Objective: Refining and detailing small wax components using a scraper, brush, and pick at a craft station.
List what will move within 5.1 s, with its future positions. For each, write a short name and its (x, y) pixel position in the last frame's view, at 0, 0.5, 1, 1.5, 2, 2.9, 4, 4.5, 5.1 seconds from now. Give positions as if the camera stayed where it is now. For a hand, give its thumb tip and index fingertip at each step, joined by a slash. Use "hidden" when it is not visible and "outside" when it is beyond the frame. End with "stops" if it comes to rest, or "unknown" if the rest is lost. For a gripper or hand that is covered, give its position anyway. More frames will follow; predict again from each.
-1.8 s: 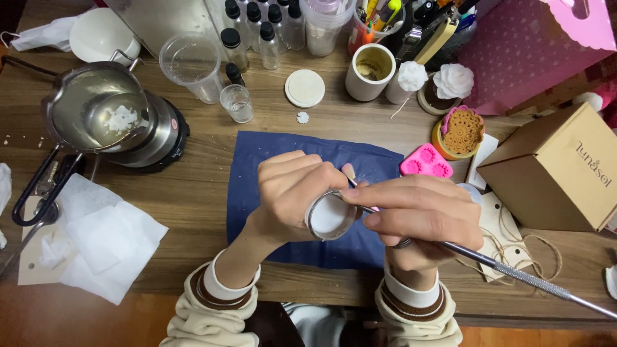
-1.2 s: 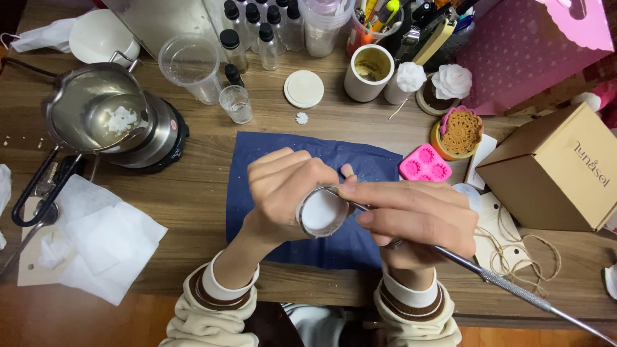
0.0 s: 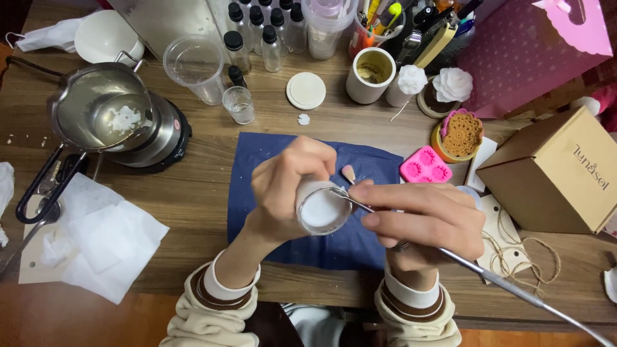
small glass cup of white wax: (322, 207) (330, 210) (320, 223) (317, 223) (330, 223) (329, 225) (319, 225) (319, 228) (321, 230)
long metal scraper tool: (466, 263) (460, 268) (438, 280) (439, 281) (440, 285) (451, 282) (409, 296) (426, 294) (415, 297)
left hand: (365, 184)/(322, 179) (365, 185)/(343, 180) (353, 185)/(340, 198) (352, 172)/(328, 193) (362, 184)/(343, 197) (367, 195)/(340, 201) (354, 195)/(330, 203) (357, 197)/(332, 204) (354, 194)/(326, 209)
right hand: (388, 239)/(367, 224) (389, 236)/(369, 225) (377, 262)/(361, 240) (382, 265)/(369, 240) (378, 256)/(369, 237) (388, 260)/(374, 237) (357, 252)/(343, 244) (376, 272)/(360, 251) (366, 272)/(350, 253)

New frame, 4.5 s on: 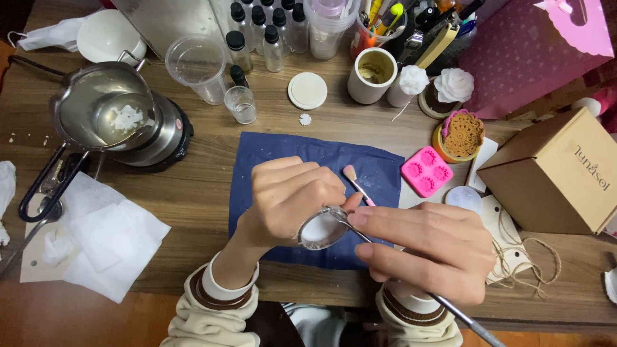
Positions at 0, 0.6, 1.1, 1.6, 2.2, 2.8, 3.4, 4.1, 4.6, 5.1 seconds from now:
small glass cup of white wax: (322, 227) (324, 229) (317, 226) (330, 235) (321, 231) (329, 235) (326, 226) (329, 215) (331, 222) (312, 210)
long metal scraper tool: (430, 293) (418, 296) (430, 295) (435, 294) (410, 293) (427, 296) (436, 289) (437, 285) (436, 288) (421, 289)
left hand: (360, 196)/(335, 204) (357, 193)/(329, 209) (354, 188)/(325, 205) (362, 202)/(337, 216) (347, 209)/(329, 210) (357, 211)/(331, 215) (365, 205)/(344, 194) (369, 203)/(350, 188) (366, 207)/(352, 205) (359, 174)/(329, 185)
right hand: (380, 271)/(364, 251) (370, 271)/(354, 252) (393, 291)/(379, 266) (376, 265)/(361, 245) (363, 269)/(346, 247) (382, 279)/(358, 250) (389, 270)/(364, 243) (379, 249)/(368, 225) (377, 252)/(363, 233) (375, 251)/(355, 234)

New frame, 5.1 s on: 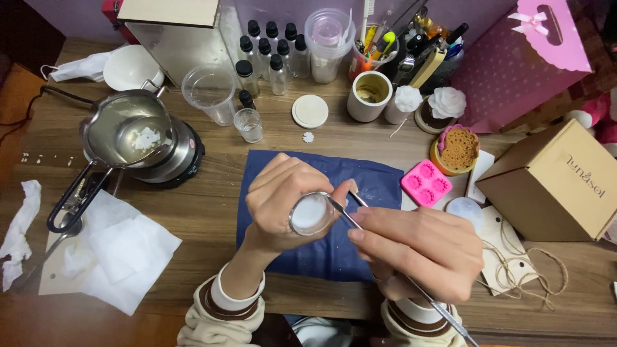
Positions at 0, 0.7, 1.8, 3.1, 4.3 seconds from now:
left hand: (353, 181)/(326, 191) (349, 179)/(328, 192) (347, 179)/(330, 192) (351, 187)/(335, 202) (345, 183)/(327, 197)
right hand: (367, 246)/(350, 233) (364, 256)/(346, 222) (369, 239)/(364, 231) (364, 244)/(357, 230) (375, 247)/(368, 235)

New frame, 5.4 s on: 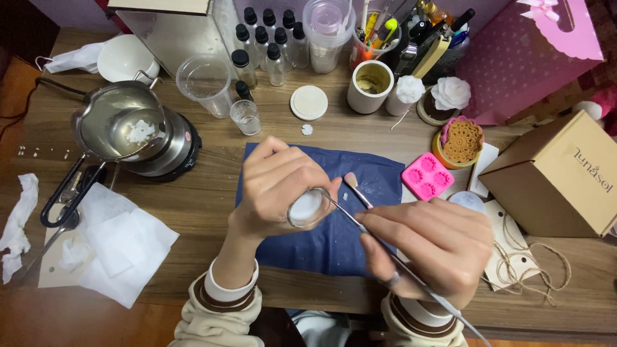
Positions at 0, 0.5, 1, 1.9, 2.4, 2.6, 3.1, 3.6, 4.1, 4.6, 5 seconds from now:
small glass cup of white wax: (309, 208) (313, 209) (315, 215) (317, 214) (320, 217) (321, 218) (321, 218) (318, 194) (304, 200) (315, 206) (317, 208)
long metal scraper tool: (407, 270) (405, 271) (395, 274) (404, 275) (403, 273) (404, 274) (405, 275) (427, 264) (441, 274) (464, 270) (436, 278)
left hand: (345, 174)/(322, 187) (343, 176)/(329, 189) (347, 183)/(328, 198) (350, 185)/(333, 199) (352, 183)/(330, 201) (353, 186)/(331, 201) (352, 188)/(331, 202) (359, 202)/(330, 173) (355, 187)/(333, 170) (351, 193)/(315, 180) (338, 191)/(319, 182)
right hand: (364, 231)/(361, 223) (364, 232)/(362, 224) (357, 243)/(354, 228) (361, 241)/(360, 227) (363, 240)/(360, 226) (365, 243)/(361, 226) (365, 244)/(359, 227) (392, 242)/(389, 214) (396, 247)/(370, 233) (396, 250)/(375, 223) (357, 232)/(348, 217)

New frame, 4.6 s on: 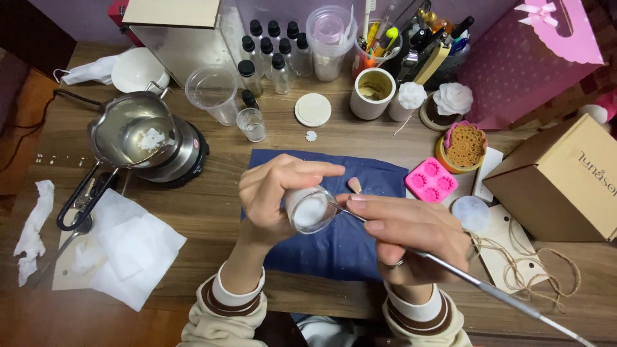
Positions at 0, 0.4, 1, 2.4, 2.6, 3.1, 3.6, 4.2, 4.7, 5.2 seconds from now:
small glass cup of white wax: (311, 209) (314, 211) (311, 218) (313, 220) (311, 220) (314, 218) (314, 216) (316, 215) (318, 219) (319, 224)
long metal scraper tool: (453, 269) (426, 277) (411, 287) (403, 284) (401, 285) (401, 281) (401, 284) (408, 281) (401, 286) (419, 288)
left hand: (346, 197)/(312, 185) (333, 195)/(316, 187) (330, 197)/(318, 193) (355, 196)/(324, 194) (354, 191)/(319, 194) (355, 184)/(321, 193) (357, 187)/(325, 191) (356, 185)/(325, 192) (356, 196)/(330, 200) (353, 278)/(327, 195)
right hand: (387, 250)/(369, 225) (351, 233)/(343, 220) (352, 255)/(344, 235) (345, 252)/(336, 234) (343, 259)/(335, 236) (343, 250)/(334, 230) (345, 252)/(333, 229) (351, 247)/(337, 226) (346, 248)/(335, 233) (358, 252)/(352, 234)

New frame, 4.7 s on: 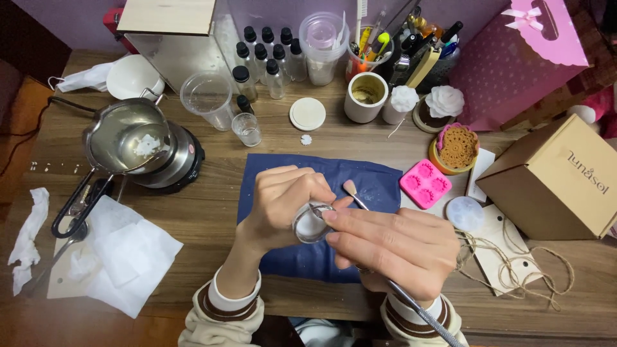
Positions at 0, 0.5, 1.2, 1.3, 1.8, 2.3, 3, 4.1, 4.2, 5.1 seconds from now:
small glass cup of white wax: (312, 222) (314, 226) (307, 222) (309, 225) (301, 223) (300, 228) (295, 227) (302, 229) stops
long metal scraper tool: (393, 285) (411, 287) (418, 284) (421, 285) (410, 288) (399, 291) (388, 292) (392, 292) stops
left hand: (349, 198)/(324, 202) (347, 280)/(320, 197) (351, 231)/(321, 196) (351, 236)/(321, 198) (341, 214)/(313, 195) (331, 220)/(316, 204) (325, 218)/(310, 203) (324, 216)/(313, 207) (326, 214)/(313, 207) (331, 209)/(314, 209)
right hand: (339, 249)/(329, 235) (352, 253)/(345, 235) (344, 246)/(340, 218) (344, 247)/(340, 224) (342, 254)/(335, 225) (340, 259)/(330, 236) (334, 263)/(322, 237) (334, 261)/(322, 240) stops

